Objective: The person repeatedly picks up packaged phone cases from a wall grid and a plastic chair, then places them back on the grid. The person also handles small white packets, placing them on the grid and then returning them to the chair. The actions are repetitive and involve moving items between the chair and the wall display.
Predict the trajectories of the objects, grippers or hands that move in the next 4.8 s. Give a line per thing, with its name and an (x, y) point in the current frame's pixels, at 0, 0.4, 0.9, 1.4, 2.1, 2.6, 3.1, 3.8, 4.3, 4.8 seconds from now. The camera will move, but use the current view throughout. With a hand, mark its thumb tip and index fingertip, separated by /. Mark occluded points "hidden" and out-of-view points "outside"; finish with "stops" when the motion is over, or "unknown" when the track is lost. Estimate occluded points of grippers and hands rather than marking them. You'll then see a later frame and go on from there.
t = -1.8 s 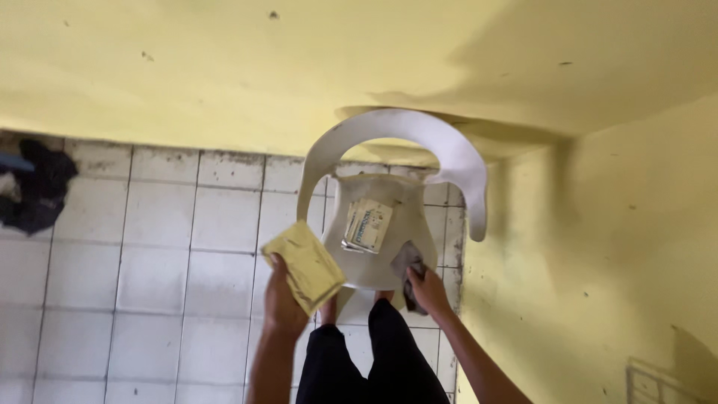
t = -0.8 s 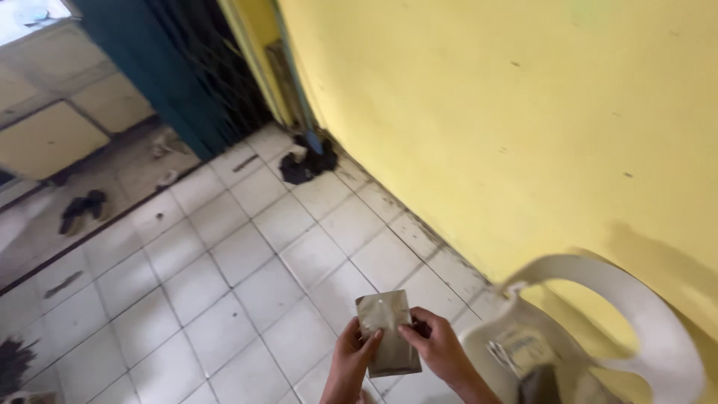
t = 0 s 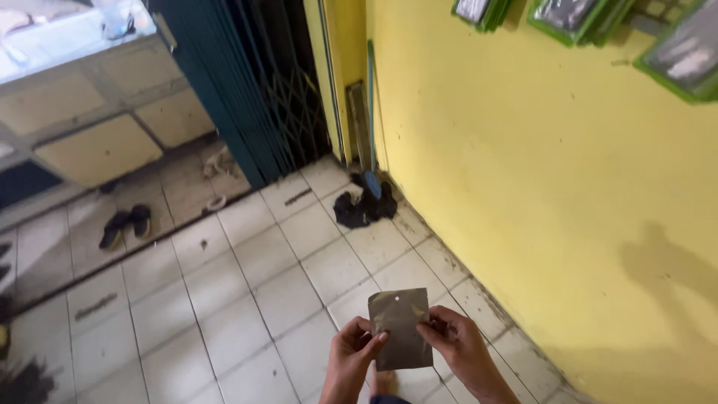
silver foil packet: (401, 329) (384, 199) (450, 122) outside outside outside outside outside hidden hidden
left hand: (384, 334)/(377, 337) (370, 205)/(365, 204) (437, 117)/(439, 105) outside outside outside outside outside outside outside
right hand: (420, 331)/(419, 331) (398, 190)/(399, 191) (458, 132)/(463, 132) outside outside outside outside outside outside outside

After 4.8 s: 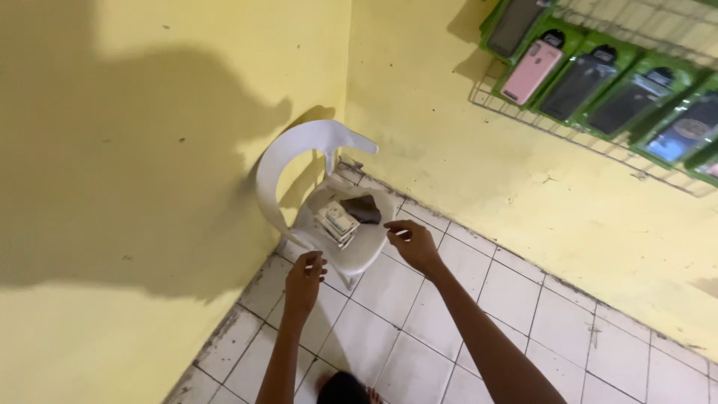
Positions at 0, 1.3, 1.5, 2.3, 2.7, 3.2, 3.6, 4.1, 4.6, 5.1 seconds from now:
dark brown cloth: (361, 209) (361, 209) (298, 170) (308, 176) (316, 171) (341, 103) (359, 55) (445, 60) (453, 24) (395, 45)
white packet with blue ORIGINAL lettering: (337, 221) (301, 219) (300, 229) (294, 221) (293, 216) (338, 195) (306, 203) (289, 213) (331, 199) (318, 180)
left hand: (320, 257)/(322, 252) (311, 230)/(301, 231) (303, 239)/(295, 240) (298, 232)/(289, 234) (299, 227)/(295, 230) (330, 197)/(327, 191) (319, 198)/(322, 179) (271, 222)/(274, 208) (320, 197)/(330, 181) (295, 199)/(301, 177)
right hand: (389, 233)/(387, 224) (325, 232)/(318, 222) (323, 218)/(317, 201) (336, 207)/(328, 203) (339, 203)/(336, 201) (356, 133)/(346, 118) (343, 186)/(313, 160) (363, 191)/(346, 188) (360, 170)/(338, 180) (320, 193)/(294, 168)

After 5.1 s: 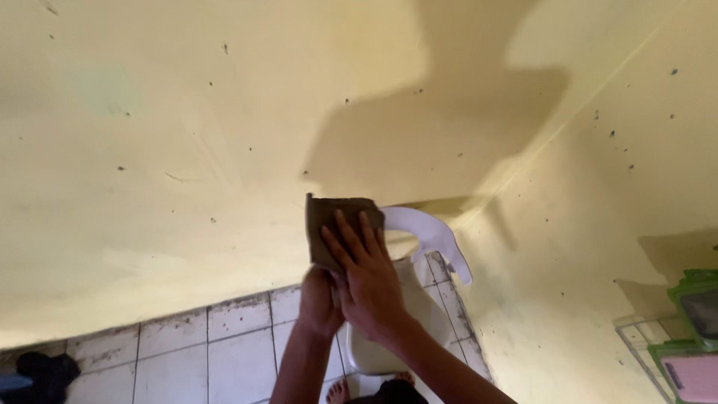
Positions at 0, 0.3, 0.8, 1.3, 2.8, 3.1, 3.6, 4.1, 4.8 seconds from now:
dark brown cloth: (342, 231) (346, 265) (419, 241) (394, 270) hidden hidden hidden hidden hidden
white packet with blue ORIGINAL lettering: (348, 255) (345, 239) (370, 242) (356, 295) outside outside outside outside hidden
left hand: (324, 252)/(349, 235) (293, 238)/(350, 222) (353, 247)/(356, 233) (347, 290)/(350, 289) outside outside outside unknown
right hand: (336, 269)/(326, 228) (347, 305)/(348, 257) (397, 253)/(399, 244) (399, 275)/(401, 273) outside outside outside outside unknown

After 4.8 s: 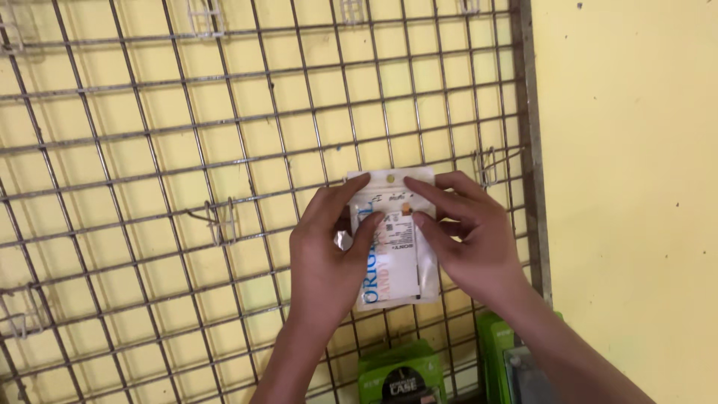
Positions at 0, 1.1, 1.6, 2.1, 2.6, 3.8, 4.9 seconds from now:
white packet with blue ORIGINAL lettering: (393, 238) (381, 251) hidden hidden hidden hidden hidden
left hand: (379, 217)/(365, 174) (374, 289)/(355, 252) outside outside outside outside outside
right hand: (418, 218)/(406, 181) (412, 278)/(405, 235) outside outside outside outside outside

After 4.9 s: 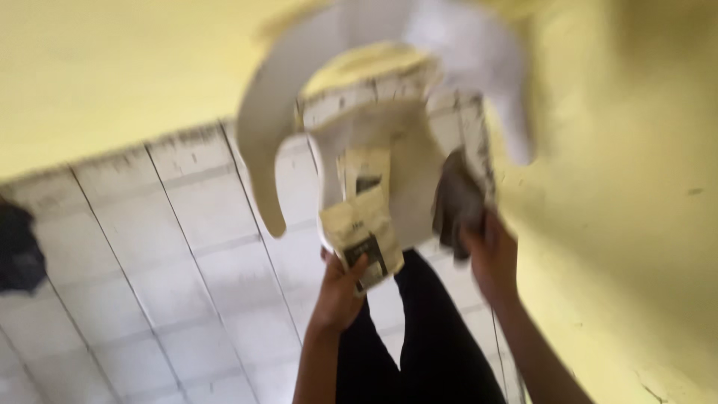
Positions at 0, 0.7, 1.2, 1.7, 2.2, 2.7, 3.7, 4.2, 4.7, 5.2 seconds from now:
dark brown cloth: (458, 204) hidden hidden hidden hidden hidden outside (407, 272) stops
white packet with black battery: (361, 239) (328, 355) (220, 385) outside outside outside (389, 397) (336, 327) (333, 348) outside
left hand: (360, 261)/(358, 240) outside/(395, 370) outside/(235, 398) outside outside outside outside/(294, 371) (324, 344)/(321, 332) (318, 364)/(317, 350) outside
right hand: (464, 233)/(465, 216) outside outside outside outside unknown

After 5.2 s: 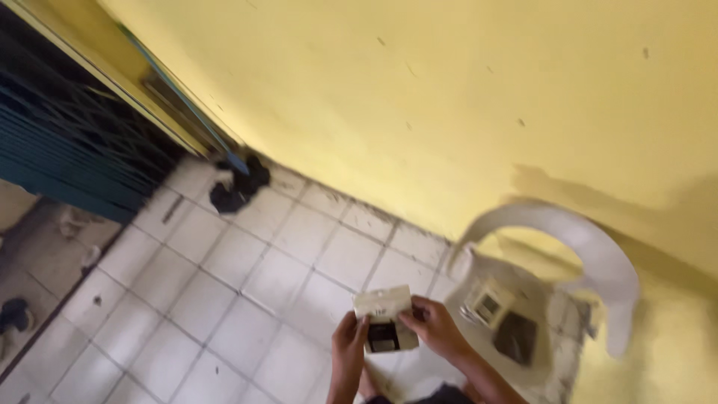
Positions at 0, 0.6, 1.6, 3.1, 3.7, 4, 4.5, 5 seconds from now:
white packet with black battery: (386, 320) (242, 242) outside outside outside outside hidden hidden
left hand: (365, 320)/(368, 323) (223, 246)/(226, 241) outside outside outside outside (349, 211)/(367, 201) (456, 266)/(466, 259)
right hand: (399, 318)/(397, 312) (256, 232)/(260, 234) outside outside outside outside (384, 289)/(419, 280) (499, 335)/(527, 331)

